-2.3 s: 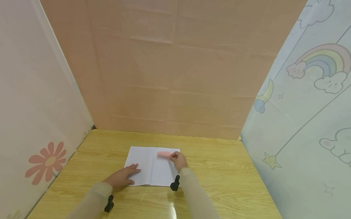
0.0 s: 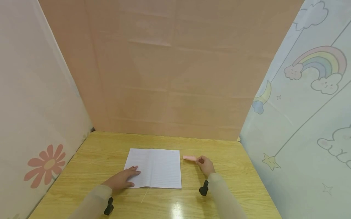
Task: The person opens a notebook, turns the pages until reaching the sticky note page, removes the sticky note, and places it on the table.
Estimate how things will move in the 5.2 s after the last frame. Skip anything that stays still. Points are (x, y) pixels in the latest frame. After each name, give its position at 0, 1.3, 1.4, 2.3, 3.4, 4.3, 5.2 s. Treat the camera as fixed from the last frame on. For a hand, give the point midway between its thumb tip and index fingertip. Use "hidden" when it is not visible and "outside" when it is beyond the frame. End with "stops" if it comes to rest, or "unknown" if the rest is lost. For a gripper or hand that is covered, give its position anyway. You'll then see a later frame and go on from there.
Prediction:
right hand: (199, 164) (194, 162) (190, 162) (181, 181) stops

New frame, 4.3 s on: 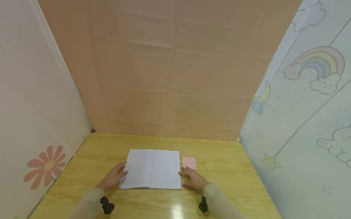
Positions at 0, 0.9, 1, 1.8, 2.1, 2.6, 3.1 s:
lined notebook with light blue cover: (152, 168) (152, 168) (152, 169) (152, 168) (154, 167) (162, 168) (167, 167)
left hand: (127, 169) (125, 165) (124, 164) (123, 158) (133, 154) (152, 155) (166, 180)

